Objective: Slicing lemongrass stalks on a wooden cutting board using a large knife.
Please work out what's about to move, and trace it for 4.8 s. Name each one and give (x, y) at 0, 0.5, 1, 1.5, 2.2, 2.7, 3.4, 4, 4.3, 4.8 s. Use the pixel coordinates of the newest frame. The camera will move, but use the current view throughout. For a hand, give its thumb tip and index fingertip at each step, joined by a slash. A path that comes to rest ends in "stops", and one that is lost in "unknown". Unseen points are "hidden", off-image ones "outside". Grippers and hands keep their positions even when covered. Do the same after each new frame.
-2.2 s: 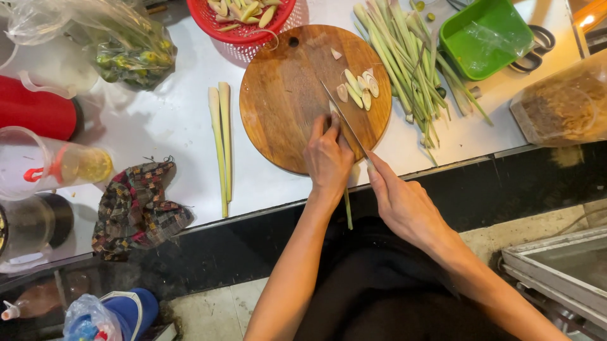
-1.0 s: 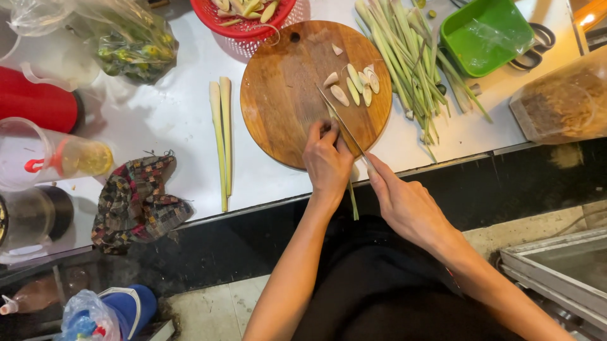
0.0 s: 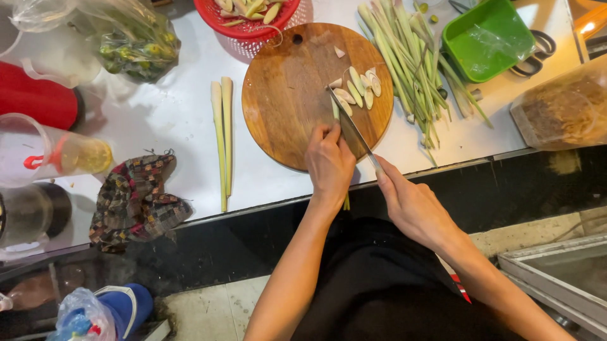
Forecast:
large knife: (354, 127) (351, 134) (346, 122) (345, 129) (369, 111) (440, 80) (373, 109) (349, 115) (343, 114) (345, 124)
lemongrass stalk: (340, 154) (340, 160) (336, 144) (336, 152) (310, 137) hidden hidden hidden hidden hidden
lemongrass stalk: (229, 134) (229, 134) (229, 134) (229, 134) (229, 134) (229, 134) (298, 134) (334, 158) stops
left hand: (340, 140)/(337, 122) (339, 136)/(338, 124) (333, 130)/(333, 116) (339, 135)/(336, 125) (309, 117)/(302, 121) (360, 76)/(349, 67) (304, 122)/(291, 106) (334, 128)/(328, 106) stops
right hand: (381, 177)/(376, 154) (375, 188)/(373, 163) (374, 168)/(371, 148) (373, 183)/(370, 159) (397, 165)/(392, 145) (449, 146)/(445, 127) (398, 165)/(395, 147) (375, 168)/(373, 148) (369, 169)/(367, 148) (369, 177)/(368, 155)

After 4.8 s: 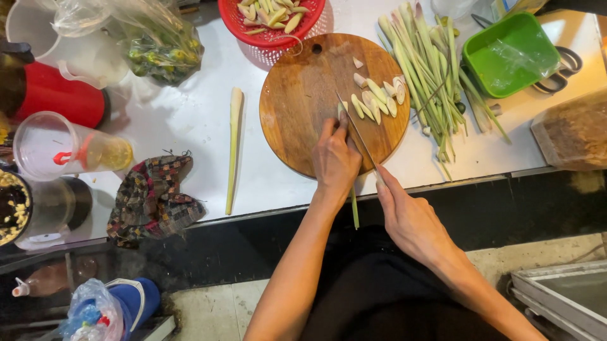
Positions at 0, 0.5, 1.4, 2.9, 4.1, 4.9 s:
large knife: (358, 132) (349, 118) (354, 131) (359, 138) (354, 139) (397, 119)
lemongrass stalk: (348, 166) (352, 169) (351, 170) (344, 159) (342, 156) (339, 155)
left hand: (347, 136)/(343, 110) (350, 134)/(349, 117) (349, 141)/(347, 120) (346, 141)/(344, 124) (347, 145)/(345, 132) (343, 138)/(334, 125)
right hand: (379, 186)/(380, 164) (371, 167)/(372, 148) (379, 181)/(376, 161) (389, 191)/(383, 168) (379, 192)/(375, 169) (421, 174)/(415, 155)

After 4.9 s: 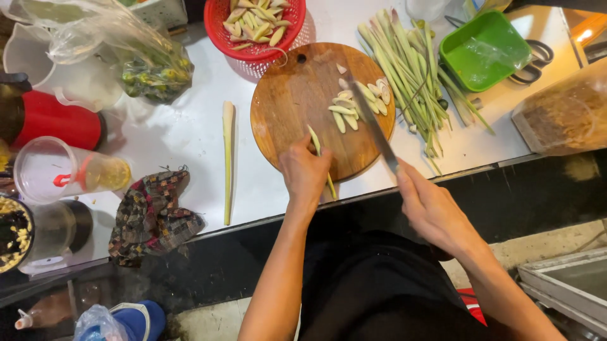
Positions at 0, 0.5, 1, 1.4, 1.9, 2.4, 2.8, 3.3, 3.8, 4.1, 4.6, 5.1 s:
large knife: (372, 123) (433, 98) (368, 130) (345, 130) (330, 131) (318, 117) (318, 115) (328, 129) (327, 127) (326, 127) (313, 113) (338, 130)
lemongrass stalk: (229, 162) (229, 162) (243, 165) (332, 176) stops
left hand: (325, 146)/(315, 134) (281, 118)/(267, 110) (240, 137)/(228, 127) (329, 144)/(322, 135) (325, 147)/(318, 121) (324, 143)/(319, 123) (325, 141)/(321, 123) (325, 143)/(319, 120) (326, 141)/(319, 122) (325, 142)/(321, 123) stops
right hand: (399, 173)/(393, 155) (445, 163)/(437, 147) (395, 182)/(392, 163) (372, 182)/(370, 163) (360, 184)/(359, 164) (347, 165)/(345, 148) (347, 161)/(344, 144) (355, 172)/(351, 153) (357, 176)/(352, 156) (354, 176)/(351, 155) (344, 159)/(340, 142) (365, 179)/(361, 158)

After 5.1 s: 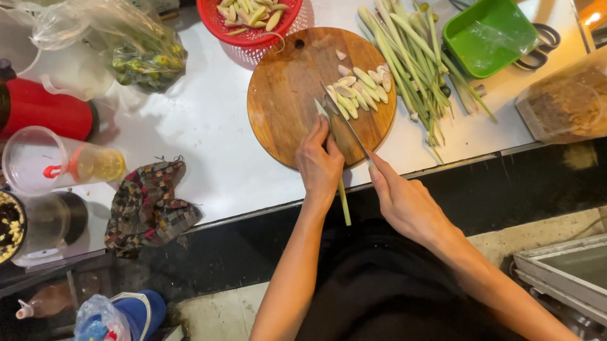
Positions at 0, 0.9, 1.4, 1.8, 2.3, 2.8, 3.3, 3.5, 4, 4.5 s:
large knife: (346, 121) (332, 126) (321, 116) (315, 109) (341, 127) (332, 126) (332, 136) (324, 124) (316, 113) (339, 129)
right hand: (373, 173)/(369, 151) (366, 178)/(362, 156) (350, 164)/(348, 143) (346, 157)/(345, 137) (371, 177)/(367, 156) (363, 180)/(360, 157) (361, 184)/(359, 160) (353, 171)/(350, 148) (350, 158)/(347, 136) (369, 179)/(366, 157)

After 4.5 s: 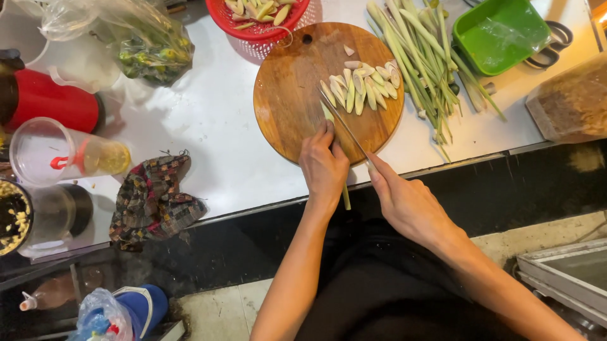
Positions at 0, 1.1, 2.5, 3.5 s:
large knife: (344, 125) (352, 129) (354, 138) (340, 138)
right hand: (374, 176)/(371, 154) (382, 181)/(378, 158) (385, 187)/(379, 165) (374, 185)/(367, 161)

